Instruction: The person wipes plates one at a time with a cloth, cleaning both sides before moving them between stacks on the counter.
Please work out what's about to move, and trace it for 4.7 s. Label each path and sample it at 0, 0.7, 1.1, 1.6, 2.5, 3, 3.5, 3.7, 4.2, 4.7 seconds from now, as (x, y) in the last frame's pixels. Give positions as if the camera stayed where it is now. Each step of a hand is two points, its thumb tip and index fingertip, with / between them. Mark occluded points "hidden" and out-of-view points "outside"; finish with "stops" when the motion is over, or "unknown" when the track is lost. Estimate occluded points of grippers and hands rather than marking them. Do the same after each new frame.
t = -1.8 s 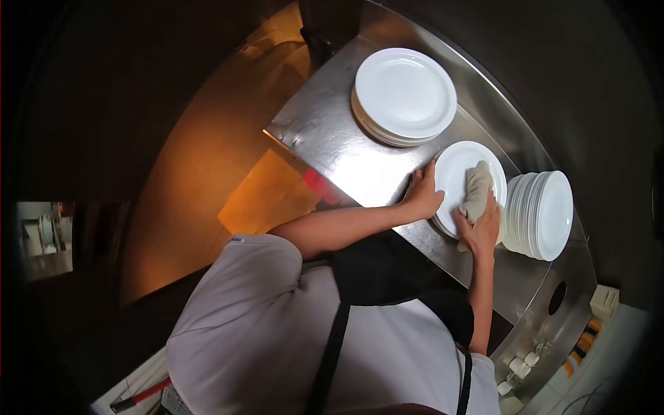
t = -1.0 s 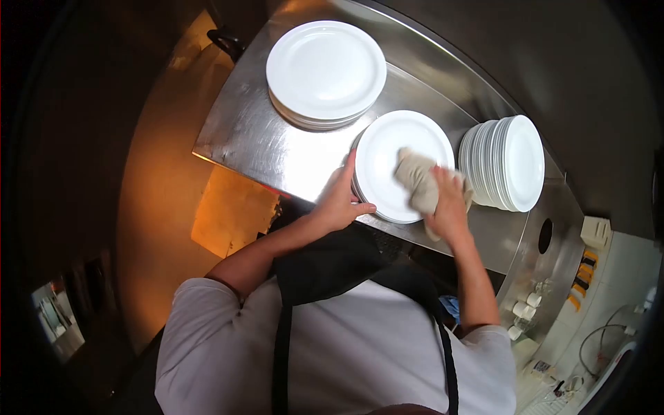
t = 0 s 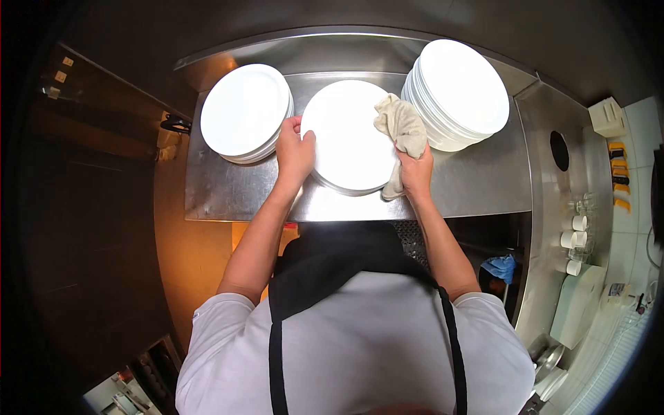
beige cloth: (403, 129) (397, 131) (303, 167) (233, 196) (318, 117) (271, 102) (251, 154) (309, 125) (423, 75) (360, 73)
white plate: (351, 135) (349, 132) (262, 152) (267, 120) (243, 167) (263, 173) (291, 152) (262, 142) (347, 54) (320, 129)
left hand: (308, 130)/(300, 120) (303, 98)/(304, 114) (295, 123)/(319, 134) (305, 129)/(330, 142) (292, 119)/(320, 135) (315, 124)/(342, 141) (324, 123)/(354, 141) (285, 94)/(316, 105) (286, 63)/(262, 46) (287, 127)/(293, 99)
right hand: (395, 146)/(409, 130) (383, 169)/(399, 130) (294, 212)/(302, 141) (269, 209)/(259, 144) (310, 159)/(326, 99) (289, 147)/(300, 78) (260, 182)/(244, 107) (301, 187)/(328, 103) (405, 67)/(414, 60) (370, 78)/(359, 40)

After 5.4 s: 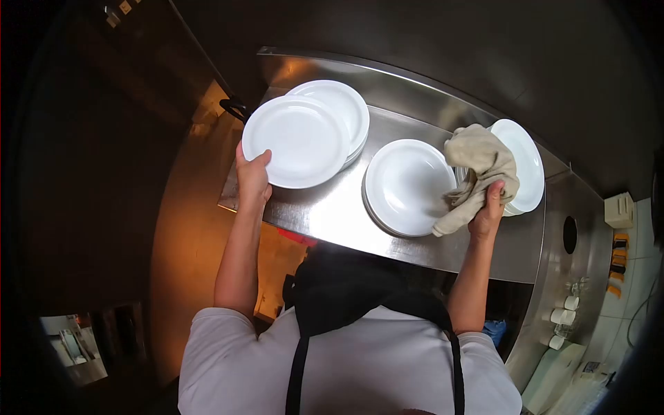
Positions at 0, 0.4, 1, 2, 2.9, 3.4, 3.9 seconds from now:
beige cloth: (478, 169) (417, 161) (384, 175) (420, 207) (370, 197) (445, 193) (465, 202)
white plate: (296, 142) (316, 125) (324, 120) stops
left hand: (269, 151)/(251, 136) (290, 140)/(268, 130) (388, 245)/(392, 237) (380, 233)/(378, 218) (372, 227)/(361, 185) (385, 166)/(371, 152) (392, 143)/(379, 146)
right hand: (496, 180)/(489, 162) (394, 178)/(411, 143) (382, 195)/(386, 163) (421, 229)/(433, 200) (366, 221)/(369, 189) (439, 209)/(458, 189) (452, 218)/(480, 198)

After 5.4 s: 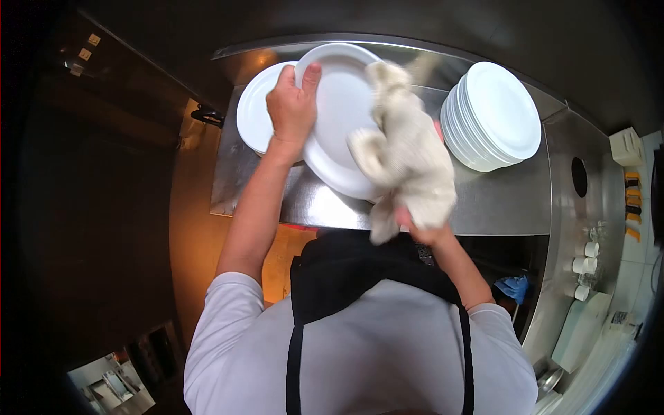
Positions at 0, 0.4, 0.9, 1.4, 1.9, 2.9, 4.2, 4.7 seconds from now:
beige cloth: (408, 156) (444, 107) (351, 166) (448, 117) (450, 129) (373, 133) (373, 130) (401, 165)
white plate: (348, 121) (381, 82) (370, 203) (263, 134) (282, 104) (275, 107) stops
left hand: (316, 65)/(306, 82) (365, 133)/(337, 93) (344, 179)/(349, 142) (240, 155)/(222, 139) (257, 133)/(230, 124) (112, 334)/outside (356, 173)/(334, 152) (357, 170)/(338, 143)
right hand: (384, 216)/(414, 140) (425, 109)/(437, 100) (372, 149)/(341, 117) (439, 122)/(449, 110) (443, 136)/(453, 126) (369, 155)/(379, 122) (380, 147)/(383, 114) (412, 185)/(417, 149)

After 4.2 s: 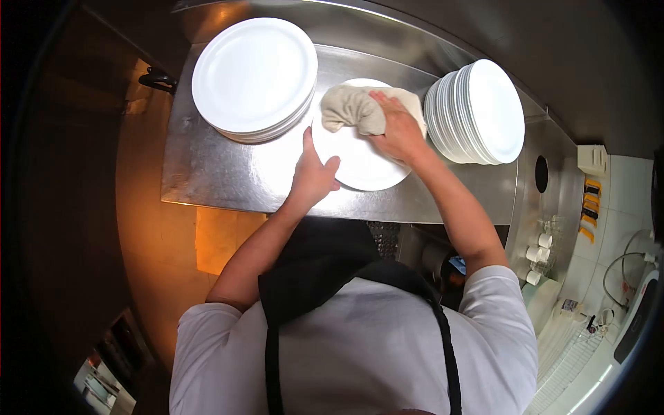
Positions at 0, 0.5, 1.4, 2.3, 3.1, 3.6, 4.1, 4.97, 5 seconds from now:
beige cloth: (358, 110) (382, 151) (392, 164) (408, 252) (285, 291) (375, 208) (431, 117) (478, 73) (476, 87)
white plate: (366, 136) (366, 136) (374, 132) (357, 82) (300, 114) (324, 109) (382, 64) (232, 124) (226, 124)
left hand: (337, 159)/(309, 131) (337, 156)/(315, 121) (335, 126)/(321, 113) (355, 85)/(368, 101) (295, 124)/(309, 136) (293, 51)/(292, 64) (356, 125)/(346, 84) (202, 155)/(194, 130) (196, 154)/(187, 131)
right hand: (363, 131)/(371, 94) (391, 173)/(402, 137) (403, 172)/(418, 145) (404, 257)/(438, 195) (291, 288)/(282, 238) (343, 211)/(363, 173) (427, 109)/(437, 95) (491, 80)/(492, 66) (490, 86)/(490, 72)

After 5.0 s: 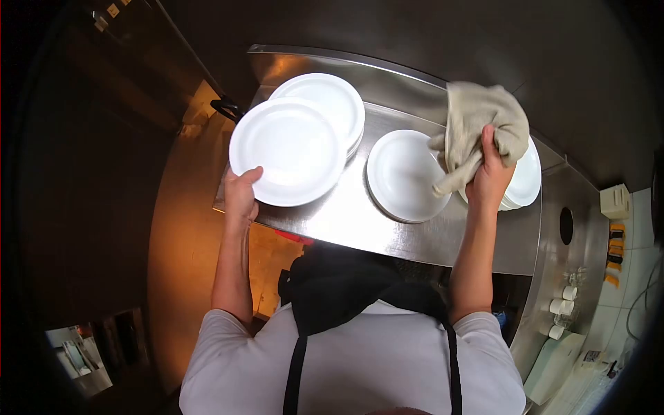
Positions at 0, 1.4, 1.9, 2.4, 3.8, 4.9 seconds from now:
beige cloth: (481, 129) (422, 202) (414, 167) (423, 196) (471, 207) (349, 235)
white plate: (287, 151) (316, 114) stops
white plate: (409, 175) (409, 175) (409, 175) (409, 175) (437, 191) (383, 145)
left hand: (260, 169)/(254, 150) (385, 197)/(365, 167) (372, 207)/(355, 178) (371, 208)/(351, 177) (377, 170)/(367, 166) (373, 178)/(375, 192)
right hand: (491, 125)/(493, 116) (416, 232)/(420, 201) (402, 193)/(416, 160) (426, 227)/(425, 192) (459, 211)/(474, 201) (360, 266)/(367, 219)

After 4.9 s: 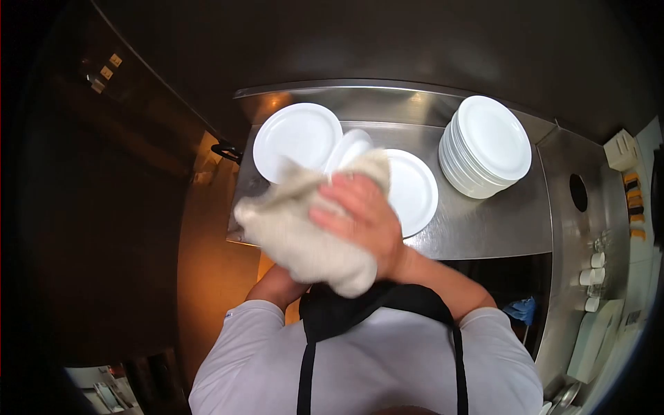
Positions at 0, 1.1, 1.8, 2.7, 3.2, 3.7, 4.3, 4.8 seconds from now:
beige cloth: (306, 226) (451, 141) (446, 108) (436, 161) (360, 192) (387, 159) (404, 215) (446, 180)
white plate: (348, 154) (384, 130) (307, 179) (297, 143) stops
left hand: (354, 187)/(361, 199) (350, 163)/(346, 138) (279, 188)/(276, 173) (274, 164)/(239, 162) (360, 208)/(346, 187) (360, 212)/(341, 189) (351, 199)/(343, 187) (371, 185)/(360, 180)
right hand: (325, 254)/(315, 210) (423, 139)/(433, 128) (439, 134)/(448, 114) (427, 167)/(435, 152) (366, 223)/(362, 191) (394, 184)/(395, 149) (416, 237)/(412, 209) (437, 196)/(457, 177)

